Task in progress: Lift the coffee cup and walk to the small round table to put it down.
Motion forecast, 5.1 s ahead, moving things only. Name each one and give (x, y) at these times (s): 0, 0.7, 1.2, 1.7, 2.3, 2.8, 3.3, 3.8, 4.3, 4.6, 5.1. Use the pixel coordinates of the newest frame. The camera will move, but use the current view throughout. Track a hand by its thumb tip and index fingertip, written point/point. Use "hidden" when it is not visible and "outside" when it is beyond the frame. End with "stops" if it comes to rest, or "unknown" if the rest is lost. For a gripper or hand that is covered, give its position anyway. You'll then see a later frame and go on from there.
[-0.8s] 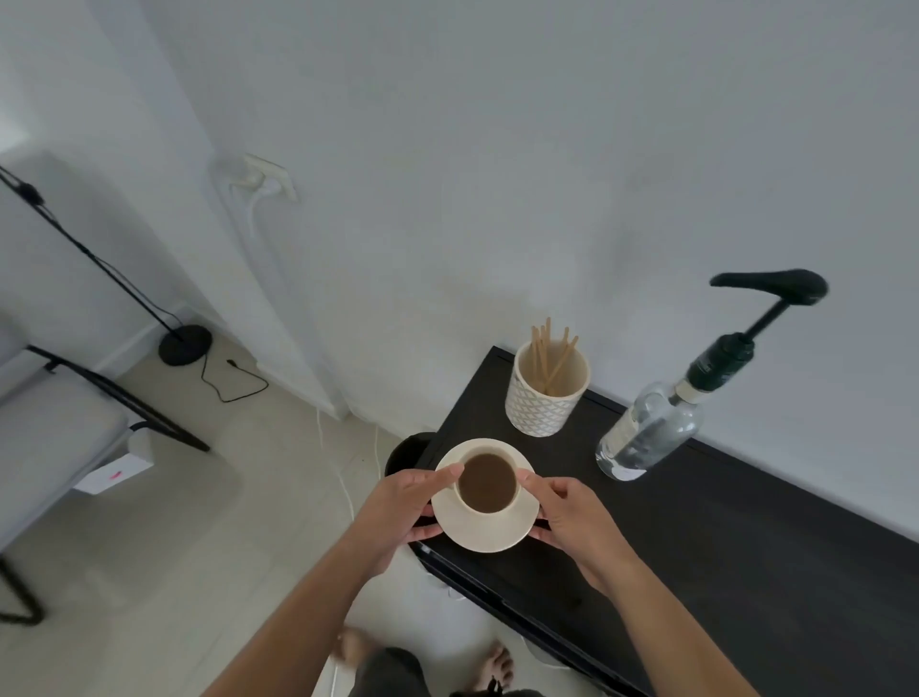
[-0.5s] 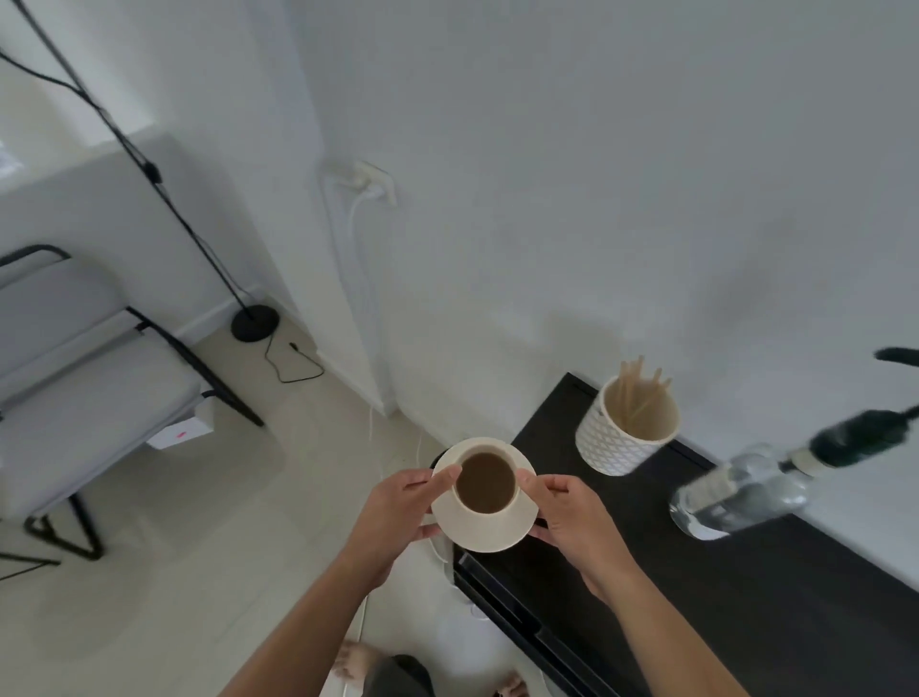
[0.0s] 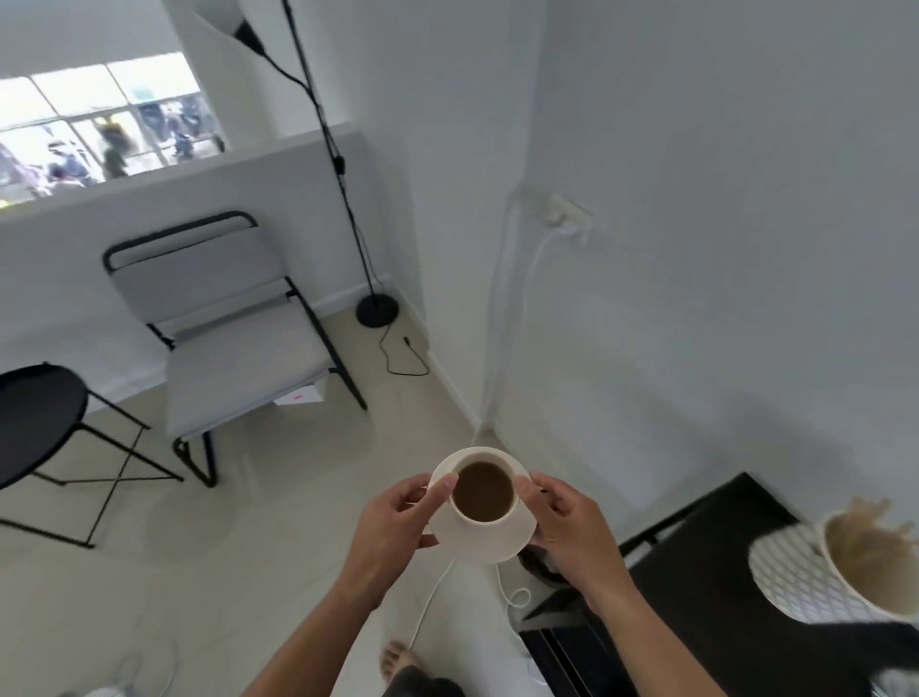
white coffee cup with saucer: (482, 499) (233, 460) (79, 442) outside outside outside outside outside outside outside outside
left hand: (445, 473)/(454, 475) (182, 455)/(201, 454) (18, 452)/(43, 451) outside outside outside outside outside outside outside outside
right hand: (520, 474)/(515, 477) (256, 418)/(262, 436) (87, 392)/(101, 410) outside/(0, 389) outside outside outside outside outside outside outside

